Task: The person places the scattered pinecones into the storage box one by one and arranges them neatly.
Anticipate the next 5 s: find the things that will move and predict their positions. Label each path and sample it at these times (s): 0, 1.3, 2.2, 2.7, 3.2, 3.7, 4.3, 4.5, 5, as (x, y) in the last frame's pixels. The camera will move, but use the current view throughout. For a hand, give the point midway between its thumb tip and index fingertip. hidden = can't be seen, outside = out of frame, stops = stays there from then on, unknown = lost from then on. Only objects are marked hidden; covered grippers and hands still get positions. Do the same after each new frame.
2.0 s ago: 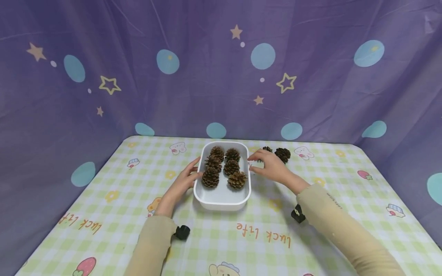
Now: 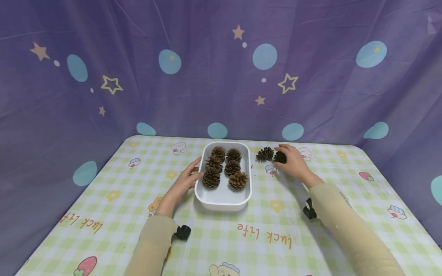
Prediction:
brown pinecone: (280, 157) (282, 156) (282, 157) (279, 159) (280, 159) (276, 158) (267, 158) (265, 159) (259, 159)
right hand: (267, 156) (272, 154) (272, 156) (269, 156) (268, 157) (263, 156) (257, 156) (254, 155) (247, 156)

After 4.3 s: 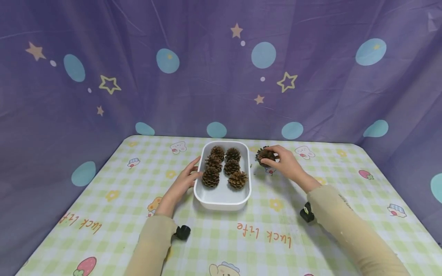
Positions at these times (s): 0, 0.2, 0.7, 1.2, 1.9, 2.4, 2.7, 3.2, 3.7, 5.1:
brown pinecone: (266, 157) (264, 158) (258, 158) (256, 157) (241, 162) (233, 168) (229, 172) (222, 179) (216, 188) (211, 190)
right hand: (256, 155) (253, 155) (246, 155) (242, 154) (230, 161) (221, 168) (216, 171) (208, 178) (203, 186) (198, 189)

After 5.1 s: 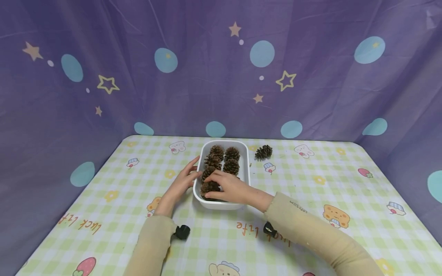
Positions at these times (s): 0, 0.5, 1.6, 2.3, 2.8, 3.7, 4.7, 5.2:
right hand: (198, 189) (206, 178) (245, 154) (248, 153) (252, 151) (252, 154) (252, 157) (251, 160)

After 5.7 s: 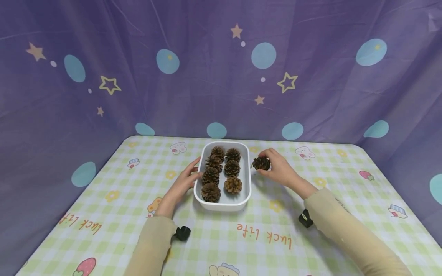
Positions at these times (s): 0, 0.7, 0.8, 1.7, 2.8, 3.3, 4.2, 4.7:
dark brown pinecone: (261, 163) (260, 164) (258, 164) (239, 178) (232, 188) (232, 189) (232, 193) (233, 192)
right hand: (251, 164) (248, 163) (246, 163) (228, 177) (219, 189) stops

